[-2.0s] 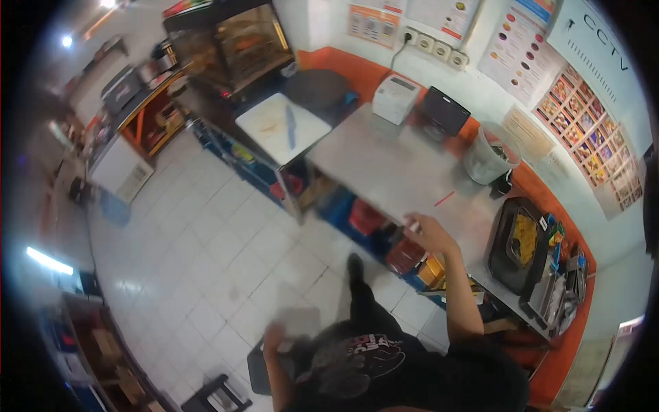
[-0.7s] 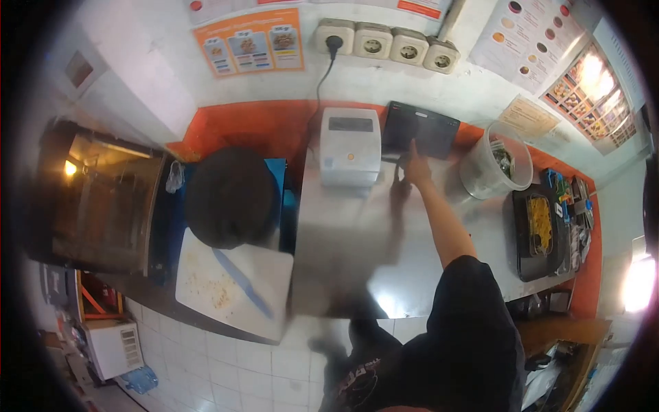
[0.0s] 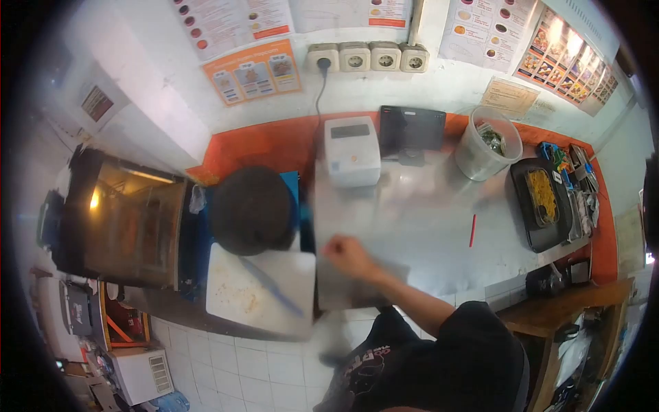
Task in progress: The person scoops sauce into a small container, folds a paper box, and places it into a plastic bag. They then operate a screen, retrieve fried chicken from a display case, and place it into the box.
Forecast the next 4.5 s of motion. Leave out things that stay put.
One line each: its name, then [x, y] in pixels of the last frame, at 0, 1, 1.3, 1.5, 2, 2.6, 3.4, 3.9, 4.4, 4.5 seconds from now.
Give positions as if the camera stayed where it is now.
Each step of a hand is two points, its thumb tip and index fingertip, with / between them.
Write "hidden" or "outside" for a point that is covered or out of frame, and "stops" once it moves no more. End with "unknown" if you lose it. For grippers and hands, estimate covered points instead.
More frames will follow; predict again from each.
sliding glass door of the display case: [107, 229] [107, 229] [107, 229] [112, 237] [104, 257] [94, 262] [88, 286] stops
left hand: [309, 366]/[313, 368] [246, 401]/[244, 397] [212, 391]/[214, 389] [191, 383]/[193, 381] [145, 348]/[146, 347] [143, 333]/[145, 330] [145, 343]/[146, 340] [159, 358]/[160, 358] [147, 348]/[150, 347] [145, 346]/[148, 345]
right hand: [328, 249]/[329, 251] [120, 340]/[121, 340] [83, 279]/[82, 279] [81, 270]/[79, 269] [73, 284]/[77, 266] [72, 264]/[76, 256] [82, 226]/[80, 221] [79, 217]/[75, 209] [69, 239]/[68, 231] [71, 239]/[71, 230]

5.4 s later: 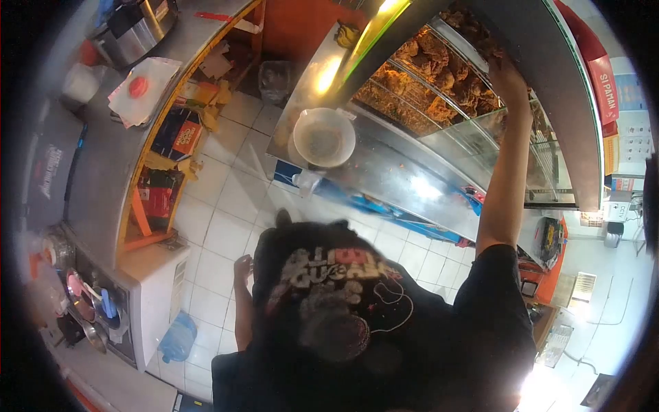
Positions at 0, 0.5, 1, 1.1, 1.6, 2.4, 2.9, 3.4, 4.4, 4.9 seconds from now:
small piece of fried chicken: hidden hidden hidden hidden [495, 48] [499, 56] [499, 100] [381, 229] hidden hidden
left hand: [250, 258]/[251, 254] [248, 256]/[250, 251] [250, 254]/[250, 251] [251, 255]/[251, 252] [248, 253]/[248, 249] [247, 245]/[246, 240] [247, 233]/[246, 230] [268, 289]/[268, 283] [278, 341]/[278, 338] [276, 336]/[275, 333]
right hand: [488, 56]/[491, 46] [487, 45]/[492, 35] [478, 45]/[480, 30] [480, 41]/[486, 28] [492, 48]/[505, 42] [495, 61]/[501, 54] [502, 117]/[499, 104] [386, 232]/[385, 231] [382, 179]/[386, 179] [392, 186]/[391, 182]

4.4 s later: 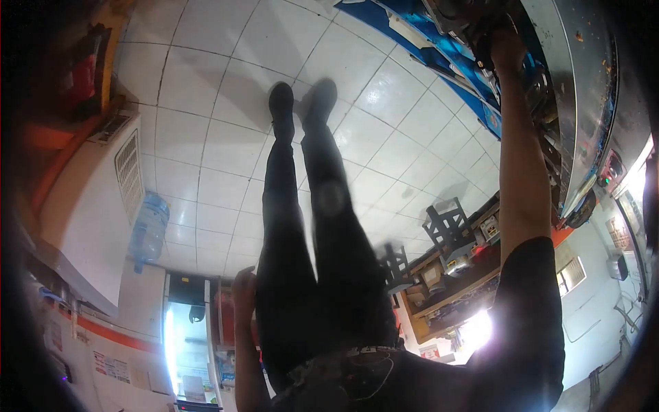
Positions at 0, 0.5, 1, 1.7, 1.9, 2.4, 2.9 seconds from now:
small piece of fried chicken: hidden hidden hidden [493, 68] [497, 83] [572, 243] [598, 338]
left hand: [252, 277]/[253, 268] [248, 274]/[247, 265] [246, 272]/[247, 264] [241, 270]/[242, 262] [234, 271]/[236, 262] unknown
right hand: [491, 30]/[496, 33] [512, 53]/[509, 45] [493, 38]/[502, 30] [503, 63]/[507, 54] [493, 99]/[495, 84] [568, 255]/[571, 238] [592, 344]/[595, 338]

